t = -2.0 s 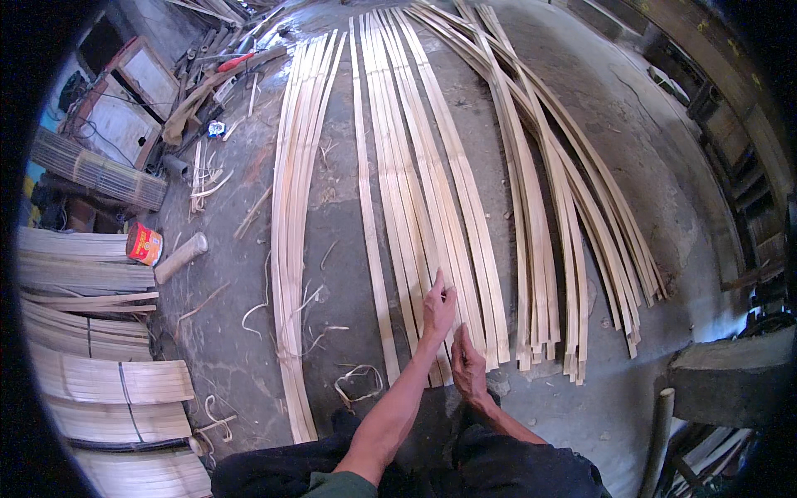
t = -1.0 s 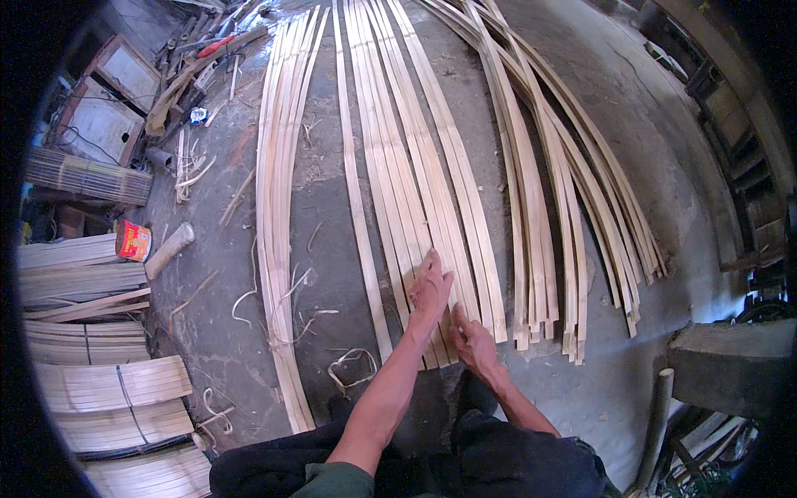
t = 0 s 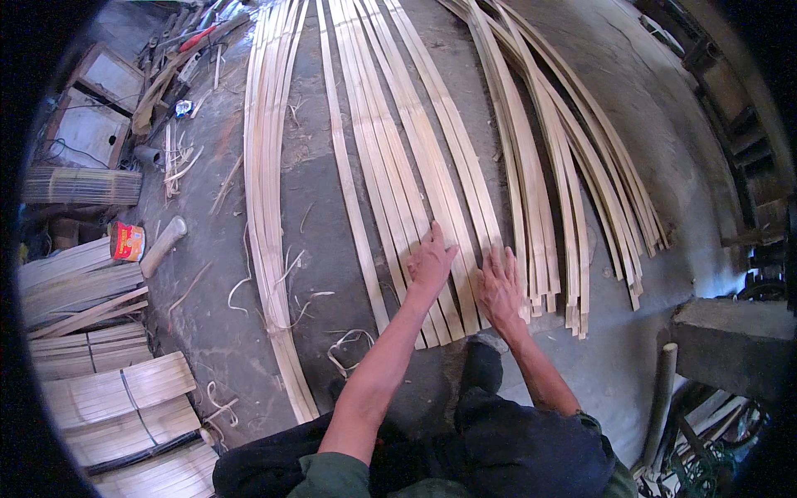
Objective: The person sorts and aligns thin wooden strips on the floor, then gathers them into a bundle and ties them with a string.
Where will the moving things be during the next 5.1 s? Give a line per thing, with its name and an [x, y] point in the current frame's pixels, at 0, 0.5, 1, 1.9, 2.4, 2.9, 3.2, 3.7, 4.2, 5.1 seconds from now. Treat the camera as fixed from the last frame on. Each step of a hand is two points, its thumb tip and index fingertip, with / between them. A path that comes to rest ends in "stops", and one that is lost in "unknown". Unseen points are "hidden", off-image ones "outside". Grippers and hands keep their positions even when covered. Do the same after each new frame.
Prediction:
long thin bamboo strip: [464, 146] [451, 115] [451, 116] [466, 117] [467, 122] [466, 118] [466, 119] [469, 134] [470, 127] [456, 123]
left hand: [451, 249]/[428, 224] [452, 224]/[429, 195] [452, 216]/[430, 189] [478, 245]/[465, 215] [473, 246]/[460, 218] [466, 247]/[456, 220] [464, 241]/[454, 215] [462, 235]/[451, 208] [458, 237]/[447, 210] [458, 233]/[444, 208]
right hand: [476, 274]/[484, 251] [455, 288]/[462, 265] [452, 285]/[462, 259] [511, 257]/[518, 241] [512, 260]/[516, 245] [514, 261]/[520, 244] [514, 264]/[520, 245] [510, 265]/[513, 246] [513, 265]/[519, 244] [477, 283]/[482, 261]

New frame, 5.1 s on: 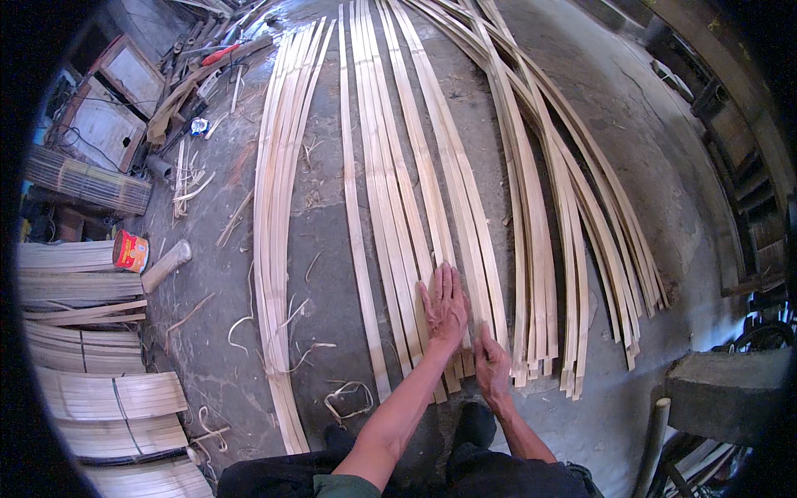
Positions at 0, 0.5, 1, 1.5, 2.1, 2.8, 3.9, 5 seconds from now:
long thin bamboo strip: hidden hidden hidden hidden hidden [463, 184] [471, 185] [475, 171]
left hand: [464, 295]/[452, 269] [461, 295]/[452, 268] [472, 294]/[458, 268] [472, 296]/[461, 270] [460, 307]/[440, 284] [458, 314]/[440, 287] [464, 305]/[454, 291] [457, 309]/[441, 288]
right hand: [478, 345]/[485, 325] [476, 347]/[484, 329] [476, 344]/[482, 326] [482, 345]/[486, 328] [464, 352]/[473, 338] [489, 362]/[501, 344] [499, 350]/[504, 335] [510, 362]/[514, 343]

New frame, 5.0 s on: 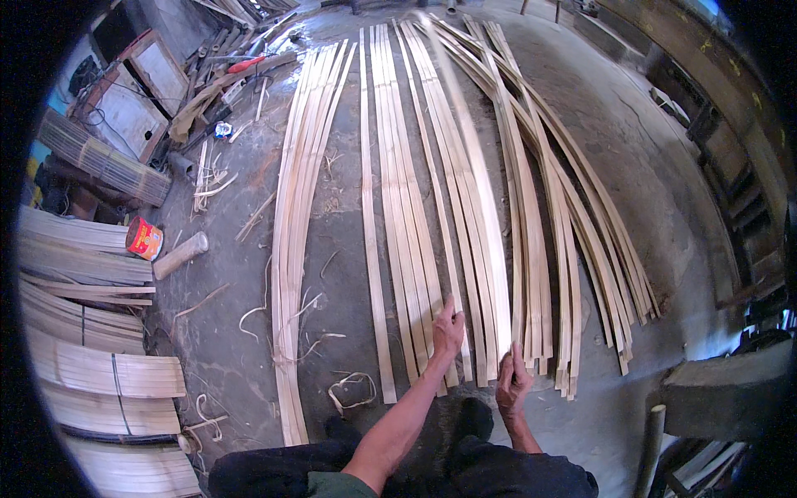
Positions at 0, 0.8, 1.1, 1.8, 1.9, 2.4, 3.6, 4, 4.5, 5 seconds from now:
long thin bamboo strip: [441, 205] [459, 207] [455, 207] [459, 208] [456, 207] [460, 212] [469, 244] [466, 240] [458, 203] [457, 195]
long thin bamboo strip: [483, 187] [492, 202] [494, 200] [500, 203] [498, 203] [494, 210] [502, 249] [500, 246] [493, 203] [498, 194]
left hand: [462, 312]/[448, 292] [479, 317]/[463, 294] stops
right hand: [509, 360]/[514, 342] [519, 351]/[523, 336] [519, 348]/[525, 334] [539, 339]/[541, 329] [538, 337]/[540, 326] [521, 345]/[530, 331] [516, 346]/[521, 328] [512, 352]/[519, 335] [517, 356]/[526, 337] [535, 352]/[542, 332]

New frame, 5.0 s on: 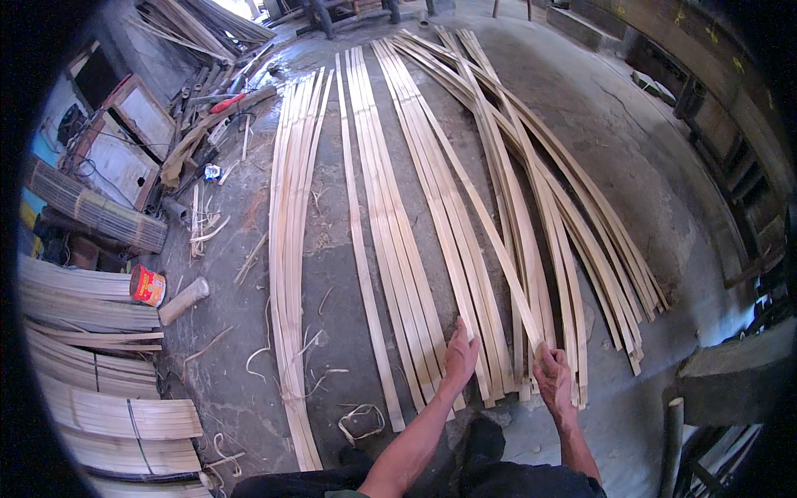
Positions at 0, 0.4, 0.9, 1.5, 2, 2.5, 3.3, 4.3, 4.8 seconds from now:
long thin bamboo strip: [402, 223] [402, 223] [402, 223] [402, 223] [402, 223] [402, 223] [402, 223] [405, 235] [440, 226]
long thin bamboo strip: [481, 212] [477, 209] [473, 210] [473, 210] [488, 226] [490, 228] [477, 223] [477, 213] [477, 213]
left hand: [477, 338]/[457, 318] [478, 339]/[460, 319] [485, 333]/[477, 324] [520, 364]/[523, 339] [518, 370]/[518, 343] [513, 373]/[513, 347] [503, 360]/[497, 339] [389, 340]/[371, 327] [394, 338]/[376, 326]
right hand: [538, 366]/[544, 344] [537, 364]/[543, 347] [508, 357]/[505, 353] [539, 350]/[541, 335] [529, 355]/[536, 338] [528, 354]/[531, 337] [520, 347]/[526, 328] [462, 370]/[463, 360] [502, 357]/[513, 340]

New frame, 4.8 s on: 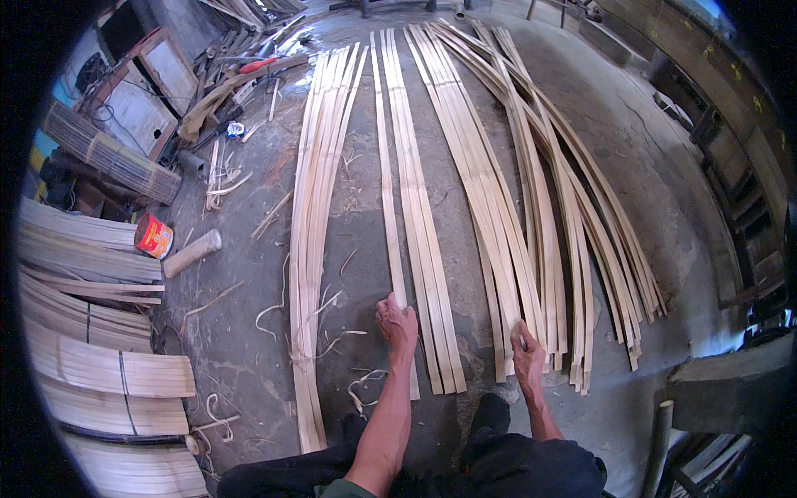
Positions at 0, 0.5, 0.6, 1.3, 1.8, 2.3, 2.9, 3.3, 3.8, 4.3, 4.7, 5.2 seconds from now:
long thin bamboo strip: [474, 199] [505, 191] [508, 188] [529, 188] [521, 200] [516, 207] [522, 215] [523, 226] [525, 239] [518, 217] [507, 190] [507, 190]
right hand: [514, 334]/[525, 320] [532, 337]/[544, 322] [539, 337]/[548, 321] [573, 315]/[580, 305] [554, 321]/[561, 312] [545, 325]/[554, 316] [544, 323]/[554, 310] [541, 329]/[550, 313] [547, 333]/[550, 325] [549, 335]/[553, 327] [529, 337]/[531, 324] [435, 368]/[437, 349]

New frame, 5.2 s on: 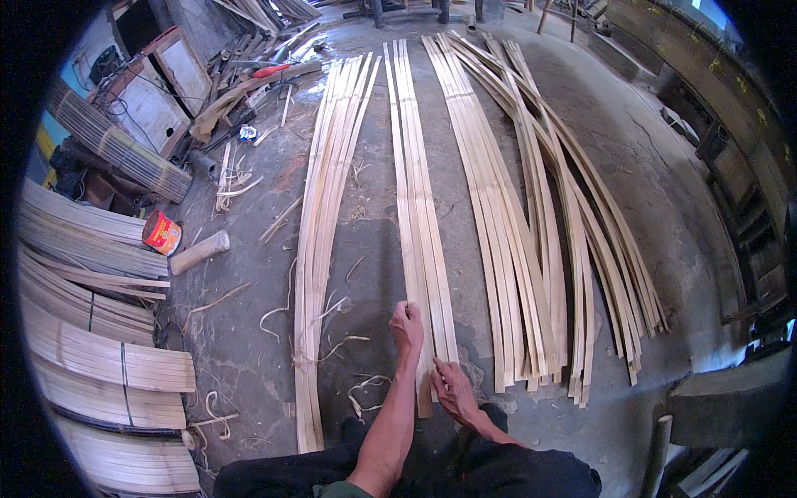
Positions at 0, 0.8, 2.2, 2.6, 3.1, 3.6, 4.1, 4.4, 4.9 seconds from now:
long thin bamboo strip: [431, 209] [429, 209] [528, 201] [522, 203] stops
long thin bamboo strip: [422, 210] [422, 210] [422, 210] [422, 210] [422, 210] [421, 216] [427, 214] [507, 211] [536, 206]
right hand: [435, 377]/[437, 358] [451, 364]/[460, 342] [560, 326]/[563, 315] [553, 322]/[555, 310] [541, 325]/[544, 311] [437, 358]/[443, 344] [449, 347]/[451, 341] [522, 328]/[532, 317] [564, 313]/[568, 303]

